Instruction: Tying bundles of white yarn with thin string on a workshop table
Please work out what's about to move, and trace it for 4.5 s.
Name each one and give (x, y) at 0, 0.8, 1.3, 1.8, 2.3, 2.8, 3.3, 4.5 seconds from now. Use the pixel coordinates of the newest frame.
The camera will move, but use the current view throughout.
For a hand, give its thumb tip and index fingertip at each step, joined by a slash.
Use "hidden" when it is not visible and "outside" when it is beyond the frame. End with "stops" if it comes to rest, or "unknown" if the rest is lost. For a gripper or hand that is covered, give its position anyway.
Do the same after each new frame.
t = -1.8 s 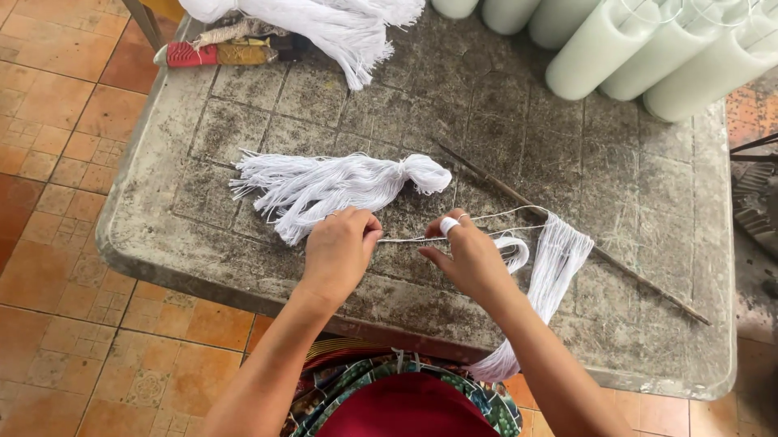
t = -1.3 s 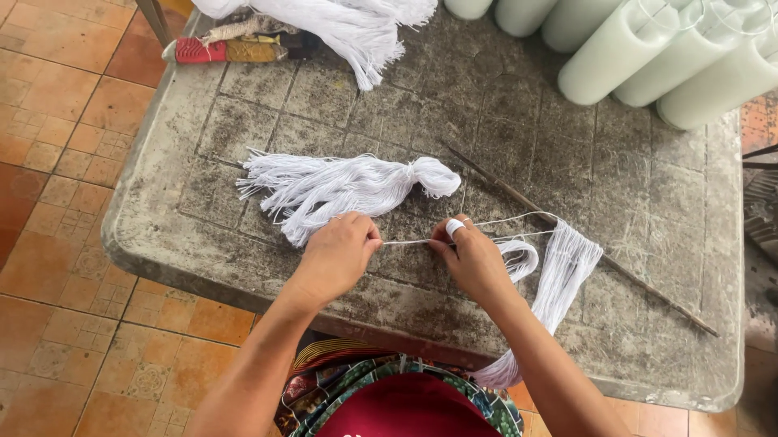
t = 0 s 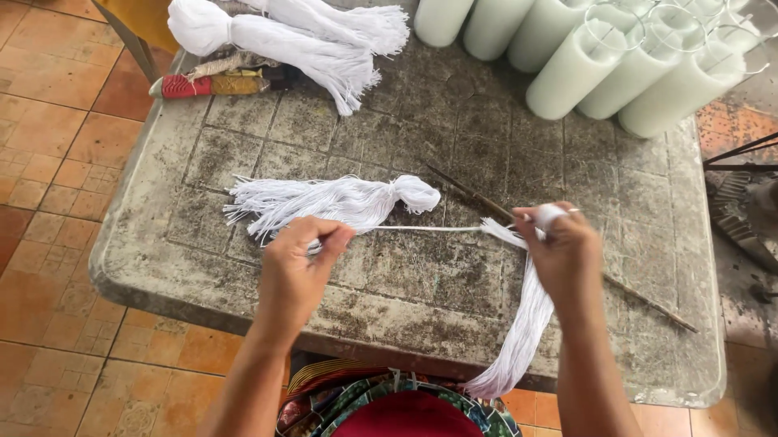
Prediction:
thin hank of looped white strings: (517, 233) (493, 265) (515, 255) (514, 275) (477, 294) (464, 306) stops
single thin white string: (419, 228) (394, 272) (425, 266) (408, 280) (402, 279) (457, 272) (448, 266) (437, 256)
left hand: (352, 241)/(354, 239) (429, 277)/(433, 273) (462, 314)/(465, 252) (440, 278)/(446, 268) (467, 328)/(455, 328) (445, 267)/(449, 262) (444, 268)/(440, 268) (416, 261)/(419, 268)
right hand: (514, 226)/(520, 215) (447, 293)/(438, 281) (468, 264)/(463, 262) (454, 297)/(453, 286) (467, 260)/(469, 256) (466, 271)/(463, 268) (458, 271)/(461, 270) (452, 255)/(451, 257)

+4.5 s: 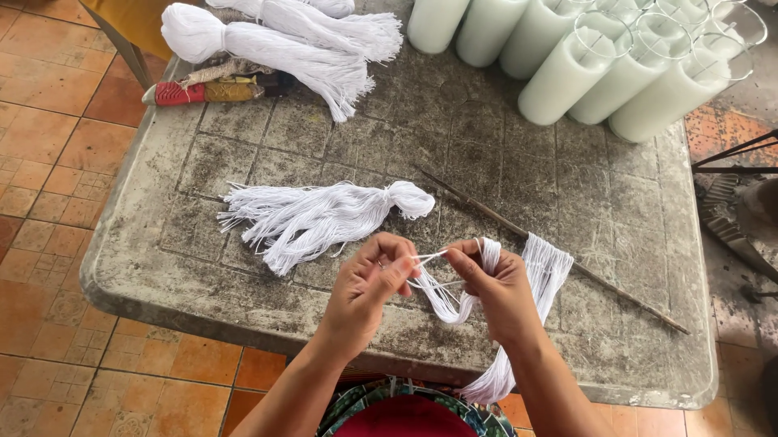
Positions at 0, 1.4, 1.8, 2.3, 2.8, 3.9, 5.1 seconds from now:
thin hank of looped white strings: (459, 310) (484, 273) (551, 283) (467, 283) (465, 279) (515, 289) (496, 275)
single thin white string: hidden hidden hidden hidden hidden (440, 262) (383, 272)
left hand: (409, 261)/(412, 268) (482, 288)/(457, 245) (394, 217)/(395, 216) (404, 212)/(403, 208) (387, 208)/(391, 197) (367, 276)/(379, 267) (358, 287)/(344, 281)
right hand: (445, 256)/(444, 257) (520, 238)/(497, 243) (694, 254)/(682, 277) (417, 214)/(417, 192) (421, 212)/(421, 205) (540, 228)/(540, 222) (398, 272)/(404, 264)

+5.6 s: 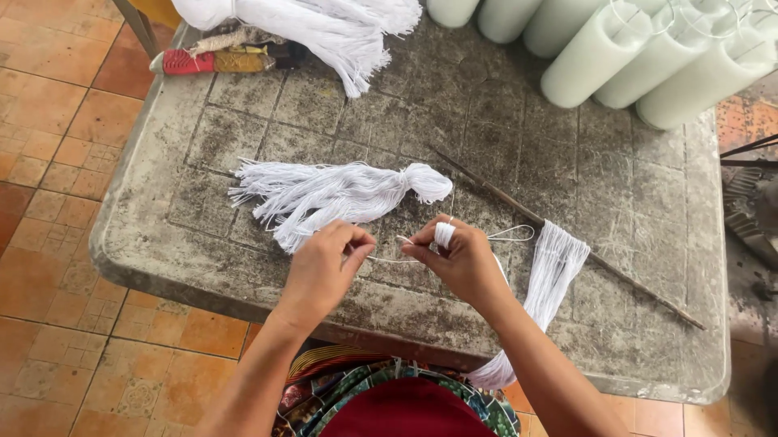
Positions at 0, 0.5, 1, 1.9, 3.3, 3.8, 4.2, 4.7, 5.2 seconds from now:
thin hank of looped white strings: (496, 261) (491, 266) (493, 269) (488, 276) (486, 299) (507, 254) (471, 295) (459, 295) (476, 282)
single thin white string: (391, 260) (377, 266) (387, 256) (472, 247) (404, 288) (475, 248) (460, 250) (452, 247) (452, 247)
left hand: (368, 245)/(370, 244) (369, 269)/(362, 258) (376, 262)/(367, 252) (369, 237)/(378, 232) (449, 276)/(461, 266) (483, 303)/(468, 294) (451, 246)/(454, 248) (436, 242)/(441, 249) (426, 240)/(437, 252)
right hand: (405, 255)/(406, 250) (385, 265)/(389, 258) (386, 265)/(390, 250) (383, 267)/(387, 261) (476, 277)/(477, 270) (475, 245)/(478, 245) (457, 256)/(464, 255) (472, 246)/(458, 252) (473, 243)/(464, 242)

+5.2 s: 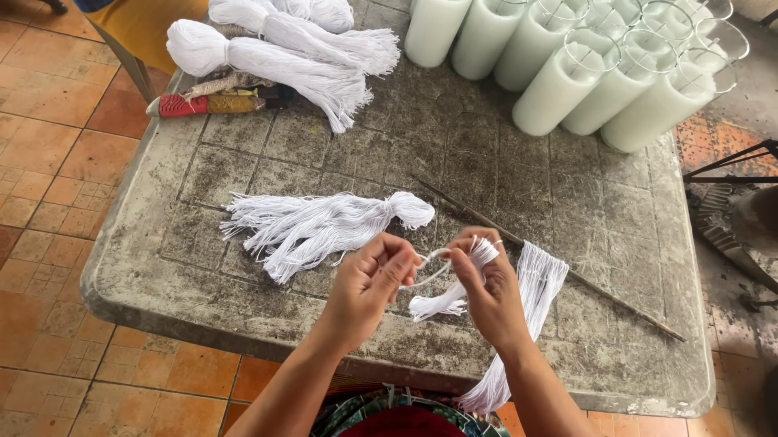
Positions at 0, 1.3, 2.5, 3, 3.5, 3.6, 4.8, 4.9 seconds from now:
thin wooden stick: (548, 259) (548, 259) (548, 259) (552, 257) (552, 272) (551, 272) (496, 256) (495, 251)
wide hank of looped white strings: (534, 303) (534, 303) (534, 303) (532, 321) (537, 335) (535, 335) (513, 330) (514, 327)
thin hank of looped white strings: (456, 294) (461, 282) (429, 263) (384, 271) (390, 276) (391, 276) (402, 290) (405, 292)
left hand: (405, 255)/(417, 266) (474, 303)/(476, 266) (434, 244)/(437, 241) (363, 219)/(371, 208) (381, 228)/(392, 214) (375, 225)/(394, 216) (469, 259)/(486, 254) (481, 274)/(489, 282)
right hand: (451, 256)/(443, 256) (487, 261)/(474, 266) (534, 263)/(543, 245) (567, 277)/(571, 268) (571, 291)/(569, 277) (572, 292)/(570, 277) (529, 273)/(528, 263) (524, 267)/(527, 255)

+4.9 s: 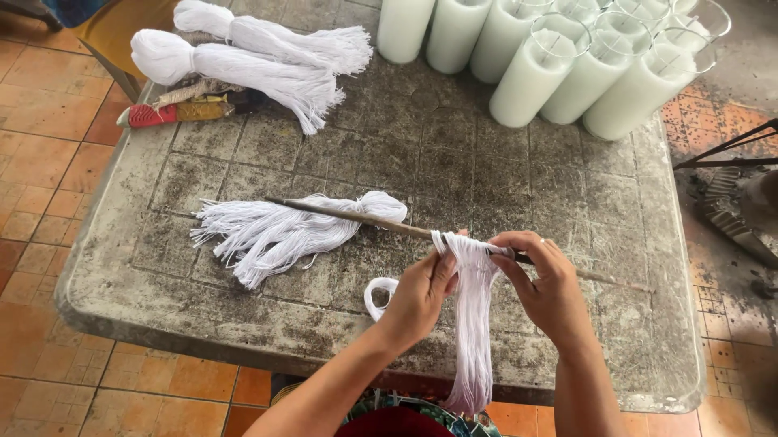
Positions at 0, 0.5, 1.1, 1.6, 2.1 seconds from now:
thin wooden stick: (462, 243) (499, 221) (493, 223) stops
wide hank of looped white strings: (474, 318) (482, 299) (461, 313) stops
thin hank of looped white strings: (377, 288) (466, 286) hidden hidden hidden
left hand: (452, 266)/(463, 274) (464, 360)/(473, 323) (366, 239)/(364, 212) (365, 241)/(364, 216) (380, 232)/(376, 224)
right hand: (492, 258)/(494, 245) (510, 232)/(510, 222) (444, 238)/(445, 226) (381, 244)/(386, 228) (385, 223)/(388, 223)

